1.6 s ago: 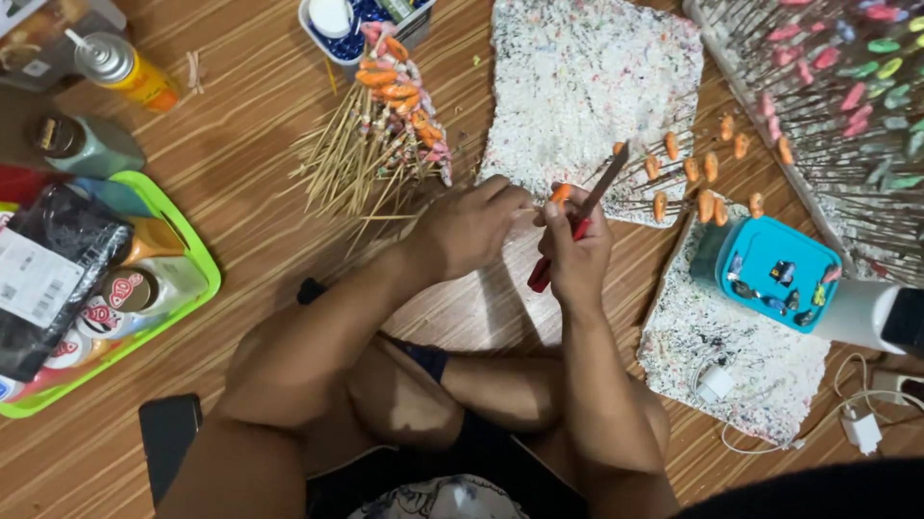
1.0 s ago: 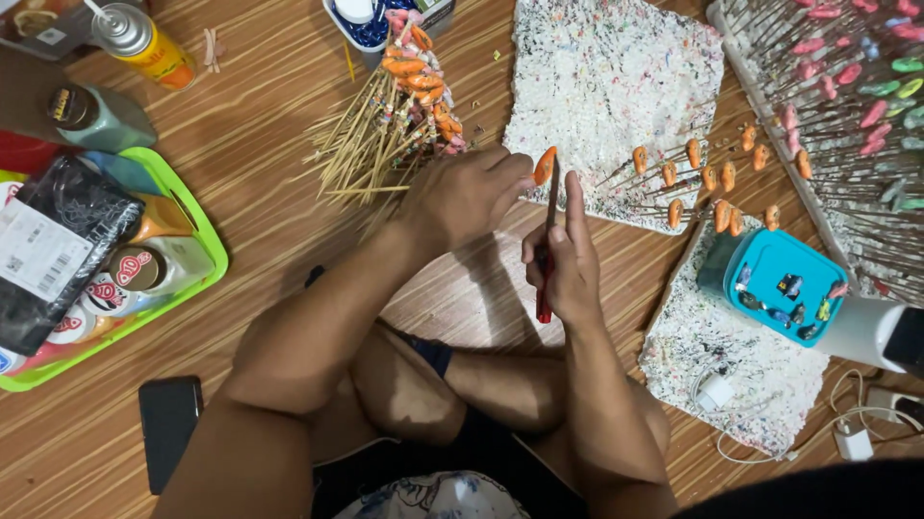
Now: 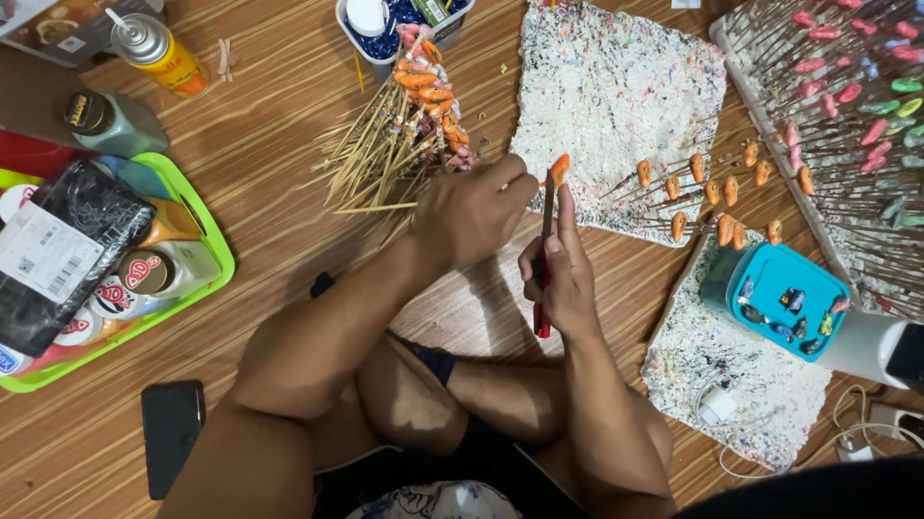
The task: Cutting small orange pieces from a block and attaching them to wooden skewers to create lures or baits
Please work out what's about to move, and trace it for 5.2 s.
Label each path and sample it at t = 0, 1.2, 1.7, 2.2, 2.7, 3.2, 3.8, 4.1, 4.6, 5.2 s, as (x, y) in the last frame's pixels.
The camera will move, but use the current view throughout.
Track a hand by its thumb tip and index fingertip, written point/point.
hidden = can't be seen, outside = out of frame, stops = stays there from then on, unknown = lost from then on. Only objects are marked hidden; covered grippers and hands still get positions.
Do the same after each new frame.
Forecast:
red-handled utility knife: (546, 252) (537, 242) (537, 242) (536, 246) (536, 250) (546, 250) (573, 236) stops
skewer with orange lure: (559, 169) (545, 188) (548, 195) (542, 167) (537, 172) (534, 165) (562, 218) stops
left hand: (526, 193)/(519, 194) (516, 193)/(505, 203) (512, 195)/(503, 201) (511, 190)/(496, 198) (504, 189)/(493, 193) (508, 182)/(516, 174) (544, 228)/(548, 220) (535, 233)/(536, 223) (548, 237)/(543, 217) (543, 233)/(539, 224)
right hand: (557, 239)/(571, 188) (550, 227)/(569, 180) (547, 229)/(565, 182) (546, 232)/(562, 183) (546, 236)/(560, 188) (553, 239)/(551, 191) (563, 230)/(556, 220) (562, 232)/(557, 223) (566, 226)/(564, 202) (577, 221)/(562, 221)

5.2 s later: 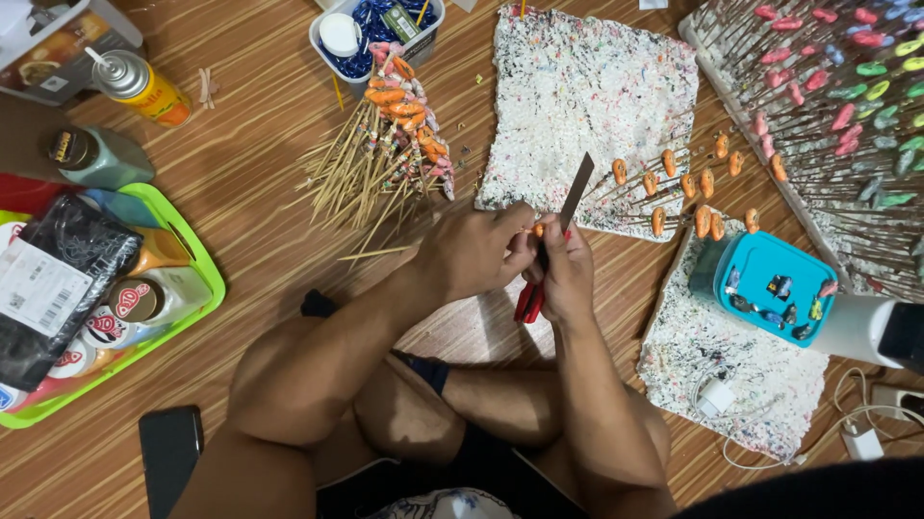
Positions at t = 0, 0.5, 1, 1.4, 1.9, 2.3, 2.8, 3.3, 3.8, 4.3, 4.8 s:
red-handled utility knife: (556, 238) (563, 238) (567, 235) (555, 242) (521, 255) (522, 258) (531, 253) (530, 247) (567, 240) (580, 237) (580, 235)
skewer with orange lure: (539, 228) (537, 229) (533, 211) (531, 197) (523, 181) (528, 189) (542, 227) (542, 223) (543, 220) (555, 225) (553, 224)
left hand: (521, 239)/(516, 230) (519, 238)/(520, 227) (508, 229)/(518, 223) (502, 204)/(503, 193) (497, 193)/(480, 198) (496, 198)/(492, 202) (524, 252)/(508, 221) (520, 243)/(508, 227) (518, 226)/(525, 220) (534, 226)/(538, 228) (536, 227)/(541, 216)
right hand: (555, 225)/(541, 226) (545, 231)/(545, 223) (554, 222)/(552, 227) (569, 230)/(545, 194) (527, 250)/(531, 197) (527, 248)/(531, 198) (539, 239)/(557, 190) (538, 231)/(551, 182) (549, 233)/(553, 202) (559, 234)/(563, 212) (559, 233)/(560, 215)

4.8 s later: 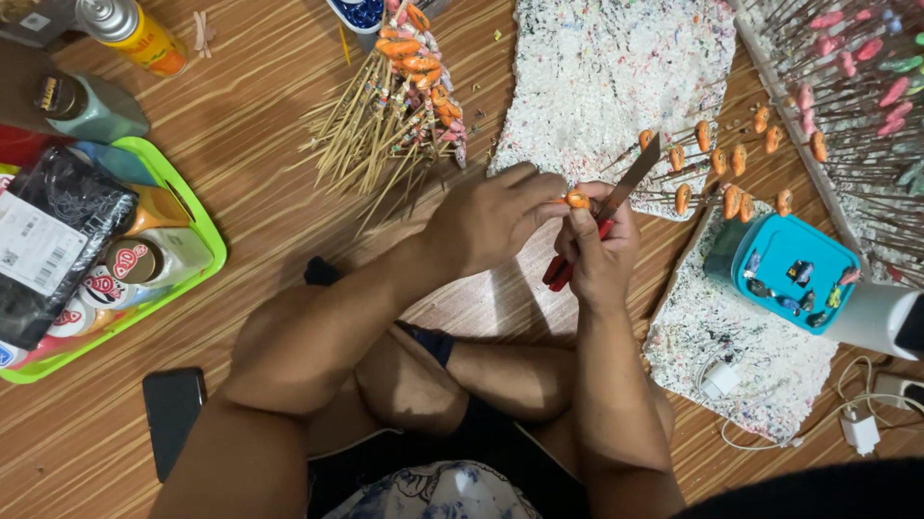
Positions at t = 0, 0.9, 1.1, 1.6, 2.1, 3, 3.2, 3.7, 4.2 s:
red-handled utility knife: (603, 213) (547, 230) (540, 232) (537, 231) (557, 221) (589, 213) (590, 211) (599, 212) (616, 211)
skewer with orange lure: (576, 200) (544, 151) (545, 149) (540, 147) (551, 164) (567, 192) (566, 192) (575, 189) (588, 188)
left hand: (561, 204)/(567, 193) (513, 169)/(520, 158) (514, 166)/(520, 157) (508, 164)/(515, 155) (550, 213)/(537, 195) (540, 198)/(544, 185) (538, 203)/(537, 183) (545, 197)/(546, 185) (533, 202)/(529, 186)
right hand: (580, 210)/(583, 191) (560, 220)/(560, 163) (550, 223)/(552, 167) (548, 220)/(554, 165) (573, 206)/(584, 153) (580, 203)/(576, 192) (578, 202)/(575, 197) (588, 199)/(583, 195) (596, 197)/(598, 189)

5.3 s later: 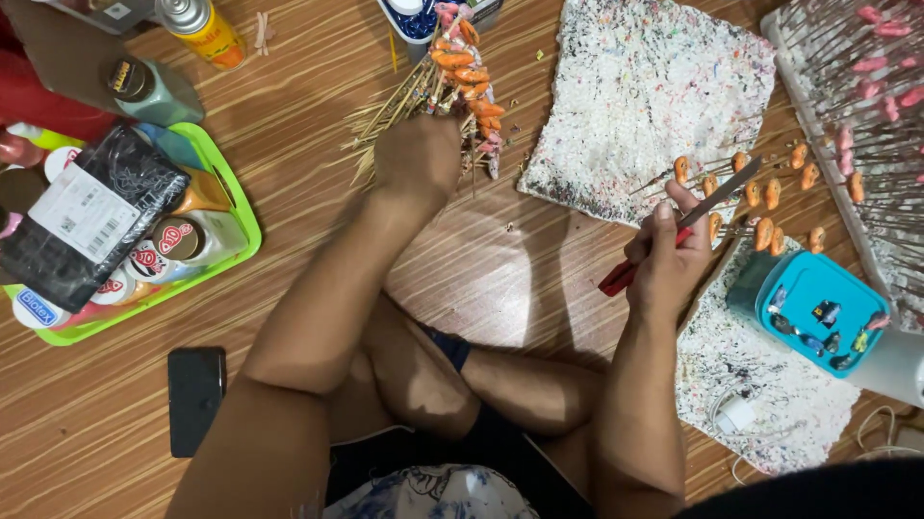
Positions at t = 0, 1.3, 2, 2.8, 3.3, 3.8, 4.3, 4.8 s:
red-handled utility knife: (680, 226) (672, 207) (668, 213) (651, 240) (661, 283) (604, 219) (575, 248) (560, 259)
skewer with orange lure: (681, 170) (689, 168) (688, 153) (627, 210) (639, 253) (577, 194) (570, 187) (569, 170)
left hand: (440, 141)/(441, 158) (571, 220)/(587, 188) (604, 213)/(610, 186) (534, 240)/(533, 235) (600, 276)/(603, 261) (555, 213)/(570, 194) (545, 201)/(560, 185) (541, 186)/(549, 173)
right hand: (668, 205)/(676, 187) (660, 183)/(669, 176) (646, 180)/(653, 183) (636, 220)/(634, 210) (648, 261)/(650, 253) (586, 206)/(588, 196) (589, 229)/(588, 183) (569, 253)/(589, 199)

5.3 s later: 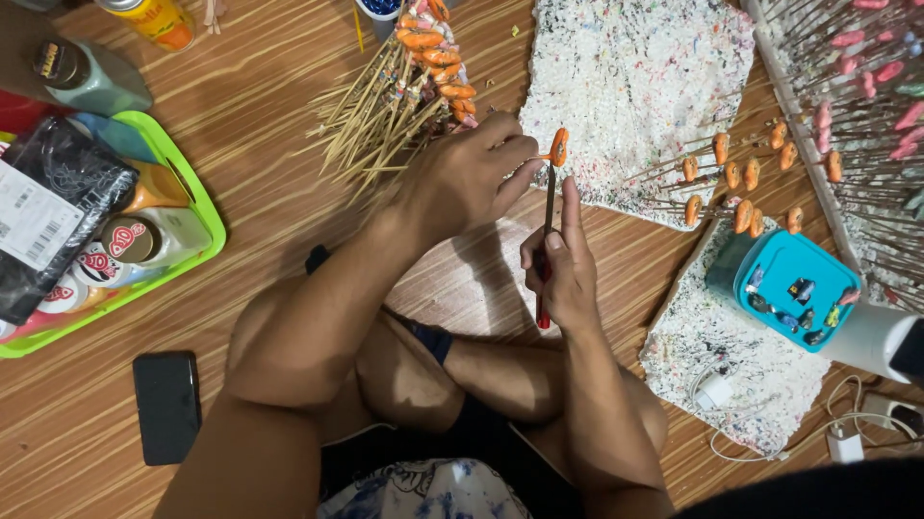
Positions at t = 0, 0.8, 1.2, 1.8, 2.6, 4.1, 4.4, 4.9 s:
red-handled utility knife: (547, 242) (551, 240) (569, 223) (556, 223) (540, 226) (548, 232) (546, 232) (557, 232)
skewer with orange lure: (559, 147) (563, 153) (568, 198) (567, 184) (548, 153) (551, 153) (548, 149) (561, 155)
left hand: (530, 162)/(531, 154) (533, 170)/(528, 173) (550, 208)/(548, 202) (538, 184)/(536, 184) (522, 166)/(501, 172) (523, 172)/(513, 172) (522, 171)/(514, 171) (536, 182)/(518, 186)
right hand: (558, 237)/(572, 180) (565, 227)/(584, 170) (582, 206)/(606, 151) (572, 208)/(595, 158) (552, 213)/(573, 160) (556, 229)/(567, 172) (553, 230)/(562, 172) (567, 226)/(577, 170)

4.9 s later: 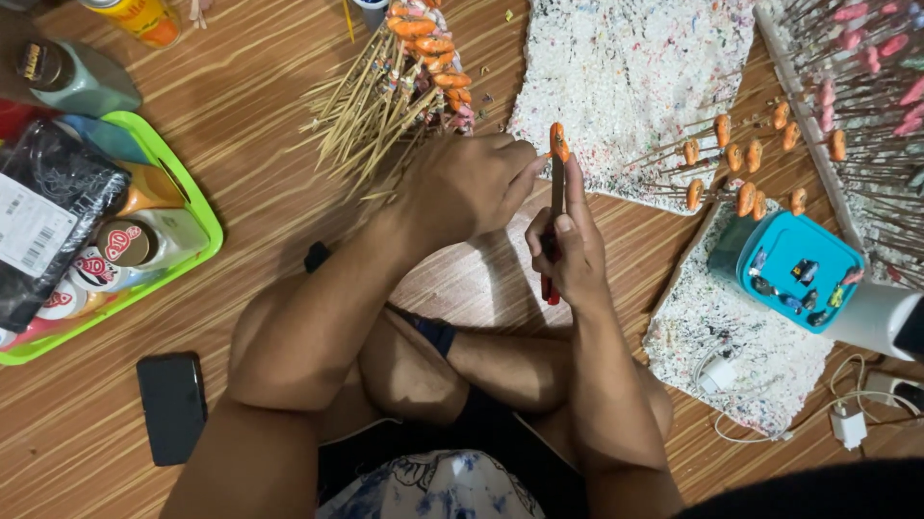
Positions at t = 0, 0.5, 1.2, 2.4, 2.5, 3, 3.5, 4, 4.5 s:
red-handled utility knife: (554, 221) (556, 219) (549, 208) (589, 202) (587, 204) (592, 205) stops
skewer with orange lure: (557, 141) (569, 189) (562, 185) (566, 191) (565, 193) (570, 201) (570, 201) (576, 192) (580, 188)
left hand: (532, 170)/(514, 174) (532, 186)/(526, 193) (532, 176)/(530, 168) (547, 201)/(558, 185) (553, 208)/(559, 190) (549, 210)/(557, 198) (554, 213)/(553, 203) (556, 201)/(566, 178) (556, 190)/(556, 183)
right hand: (564, 214)/(574, 156) (569, 198)/(584, 145) (564, 194)/(593, 142) (584, 190)/(570, 177) (583, 193)/(569, 182) (587, 193)/(573, 188) (580, 195)/(570, 175) (588, 190)/(578, 169) (582, 194)/(582, 175)

